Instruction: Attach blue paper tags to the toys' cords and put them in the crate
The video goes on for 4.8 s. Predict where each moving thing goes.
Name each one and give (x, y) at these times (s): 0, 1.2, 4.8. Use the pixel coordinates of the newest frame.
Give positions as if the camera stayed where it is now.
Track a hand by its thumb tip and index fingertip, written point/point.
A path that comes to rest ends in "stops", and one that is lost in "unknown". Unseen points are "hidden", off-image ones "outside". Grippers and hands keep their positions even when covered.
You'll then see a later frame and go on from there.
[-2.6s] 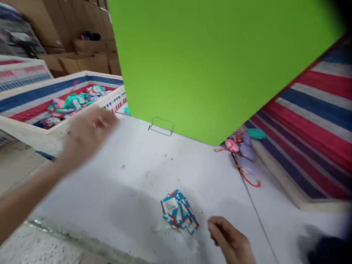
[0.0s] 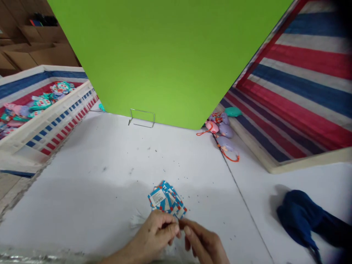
purple toy with orange cord: (225, 144) (225, 144) (241, 146)
left hand: (178, 227)/(179, 242) (155, 202)/(161, 197) (236, 157)/(237, 161)
right hand: (183, 229)/(176, 232) (164, 195)/(162, 202) unknown

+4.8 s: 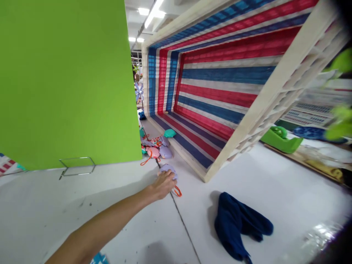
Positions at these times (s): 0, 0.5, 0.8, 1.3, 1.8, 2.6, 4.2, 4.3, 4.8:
purple toy with orange cord: (169, 172) (175, 180) (169, 221) (134, 262) (132, 263) (131, 252) outside outside (111, 251)
left hand: (171, 184)/(174, 187) (173, 184)/(175, 187) (162, 196)/(165, 200) (132, 252)/(134, 261) (126, 262)/outside outside (99, 255)/outside (99, 263)/outside outside

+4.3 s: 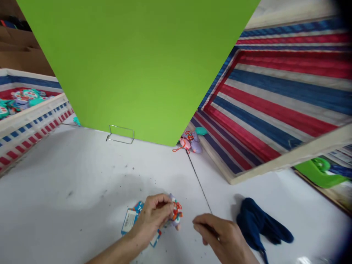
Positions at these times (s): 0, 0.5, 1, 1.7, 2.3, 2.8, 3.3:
purple toy with orange cord: (174, 211) (175, 203) (176, 206) (174, 206) (175, 210) (95, 183) outside
left hand: (177, 206)/(174, 216) (188, 216)/(190, 224) (186, 214)/(188, 225) (182, 213)/(183, 222) (175, 218)/(179, 227) unknown
right hand: (195, 223)/(193, 230) (196, 212)/(191, 220) (191, 213)/(184, 216) (185, 217)/(180, 220) (178, 218)/(179, 233) unknown

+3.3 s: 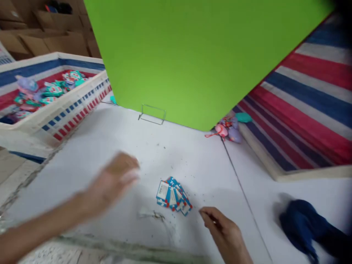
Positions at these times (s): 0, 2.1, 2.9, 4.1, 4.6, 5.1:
blue paper tag: (163, 191) (163, 191) (164, 188) (172, 184) (169, 178) (166, 185)
right hand: (200, 214)/(200, 215) (188, 226)/(179, 224) (211, 221)/(205, 219) (177, 186)/(178, 201) (178, 188)/(175, 202) (173, 191)/(173, 203)

